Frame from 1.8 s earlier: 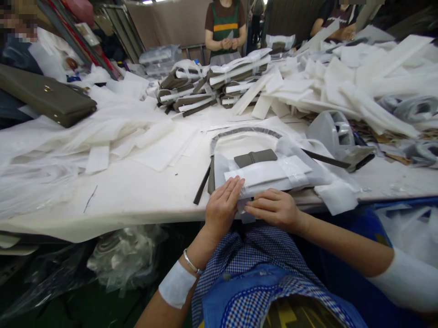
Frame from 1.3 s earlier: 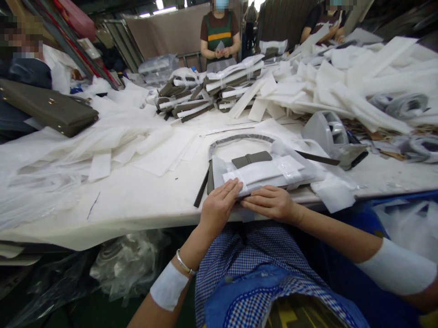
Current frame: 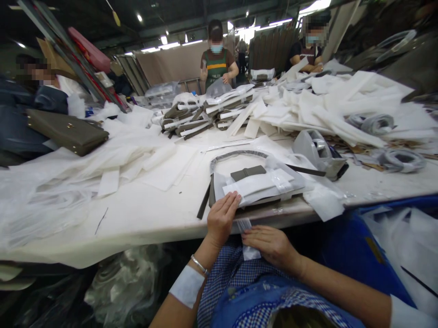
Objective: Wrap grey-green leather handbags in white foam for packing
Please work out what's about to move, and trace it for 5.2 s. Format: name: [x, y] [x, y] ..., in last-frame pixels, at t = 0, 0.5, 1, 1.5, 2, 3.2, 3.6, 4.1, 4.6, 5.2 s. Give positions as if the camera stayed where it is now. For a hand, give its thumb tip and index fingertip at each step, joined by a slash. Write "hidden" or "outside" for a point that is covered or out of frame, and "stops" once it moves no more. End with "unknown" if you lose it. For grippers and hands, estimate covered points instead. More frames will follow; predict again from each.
right hand: [255, 243]/[242, 244] [247, 199]/[237, 202] [233, 192]/[234, 193] [232, 190]/[234, 190] [329, 141]/[325, 141] [347, 173]/[345, 179] [360, 183]/[358, 185] [267, 203]/[265, 205] [237, 195]/[236, 195] [233, 195]/[231, 190]

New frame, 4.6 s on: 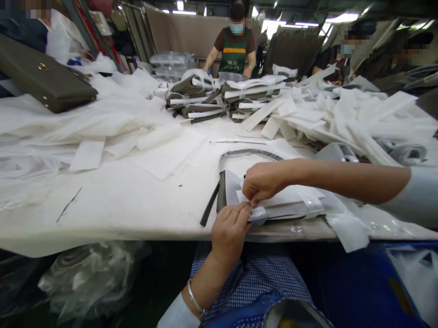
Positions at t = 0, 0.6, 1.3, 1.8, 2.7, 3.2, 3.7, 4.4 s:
grey-green handbag wrapped in white foam: [268, 198] [271, 198] [271, 193] [263, 196] [264, 193] [280, 186] [310, 172] [323, 175]
coiled strap in translucent wrap: [426, 196] [426, 196] [426, 196] [426, 196] [426, 196] [426, 196] [374, 184] [290, 165]
left hand: [249, 218]/[253, 208] [248, 220]/[258, 211] [248, 219]/[255, 210] [242, 226]/[254, 220] [233, 176]/[219, 169] unknown
right hand: [256, 205]/[254, 204] [250, 203]/[247, 196] [240, 171]/[236, 168] [238, 189]/[233, 174] [303, 178]/[307, 165] [364, 162]/[353, 151] unknown

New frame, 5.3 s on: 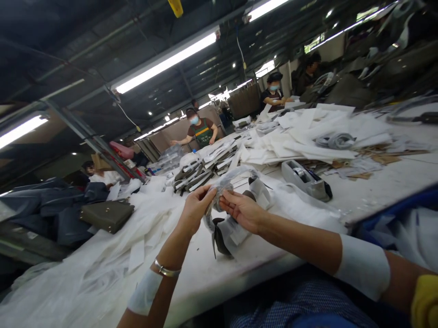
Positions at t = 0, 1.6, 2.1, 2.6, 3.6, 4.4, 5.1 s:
grey-green handbag wrapped in white foam: [236, 221] hidden hidden [243, 197] [232, 218] [231, 223] [228, 225]
coiled strap in translucent wrap: [224, 196] hidden hidden [223, 193] [227, 190] [230, 189] [233, 191]
right hand: [222, 192]/[224, 193] [318, 179]/[322, 179] [338, 184]/[335, 188] [343, 193]/[342, 192] [225, 190]/[227, 191] [223, 186]/[222, 190] [228, 192]/[225, 189]

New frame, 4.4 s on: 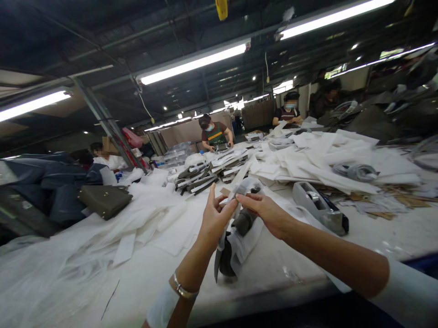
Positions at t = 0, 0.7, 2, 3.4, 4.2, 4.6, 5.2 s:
grey-green handbag wrapped in white foam: [238, 239] [236, 242] [248, 226] [248, 224] [246, 224] [243, 233] [243, 238]
coiled strap in translucent wrap: [236, 199] [238, 203] [240, 197] [233, 205] [234, 206] [240, 209] [236, 205]
left hand: [235, 198]/[216, 185] [238, 203]/[234, 197] [236, 214]/[236, 196] [238, 204]/[233, 200] [238, 205]/[233, 202] [243, 211]/[240, 207] [240, 217]/[237, 209]
right hand: [237, 196]/[233, 200] [243, 205]/[238, 200] [237, 203]/[241, 207] [323, 201]/[325, 209] [324, 223]/[326, 225] [256, 213]/[254, 217] [249, 215]/[247, 223]

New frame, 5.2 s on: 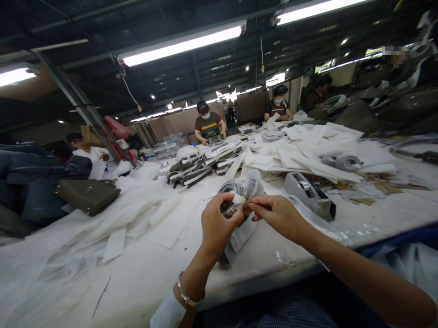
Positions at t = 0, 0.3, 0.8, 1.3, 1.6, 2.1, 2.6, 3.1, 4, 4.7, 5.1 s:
grey-green handbag wrapped in white foam: [241, 228] [242, 229] [237, 228] [235, 230] [235, 229] [237, 229] [241, 218] [239, 221] [236, 217] stops
coiled strap in translucent wrap: [233, 196] [232, 197] [232, 196] [232, 197] [231, 203] [233, 198] [229, 198] [223, 203] [237, 200] stops
brown hang tag with string: hidden hidden hidden hidden hidden hidden hidden hidden hidden [295, 251] [265, 234]
left hand: [238, 207]/[234, 200] [239, 209]/[237, 201] [239, 204]/[235, 200] [238, 201]/[231, 197] [238, 199]/[233, 196] [240, 198]/[231, 194] [227, 185]/[225, 185] [221, 187]/[217, 185] [308, 218]/[304, 212] [283, 213]/[288, 220] [270, 209]/[273, 210]
right hand: [247, 205]/[245, 213] [247, 206]/[245, 212] [244, 201]/[243, 200] [243, 198]/[244, 197] [239, 198]/[243, 204] [247, 199]/[235, 203] [348, 185]/[355, 193] unknown

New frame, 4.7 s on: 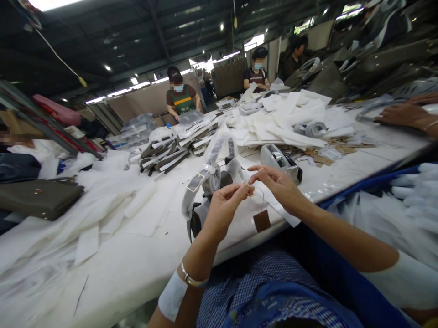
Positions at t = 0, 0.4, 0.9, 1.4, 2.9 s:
brown hang tag with string: [261, 220] [233, 210] [234, 223] [214, 213] [167, 220]
left hand: [249, 187]/[255, 192] [236, 184]/[241, 185] [176, 198]/[180, 197] [194, 199]/[200, 193] [176, 219]/[169, 202]
right hand: [259, 171]/[249, 174] [232, 219]/[226, 200] [210, 205]/[210, 213] [194, 195]/[195, 203] [182, 216]/[170, 214]

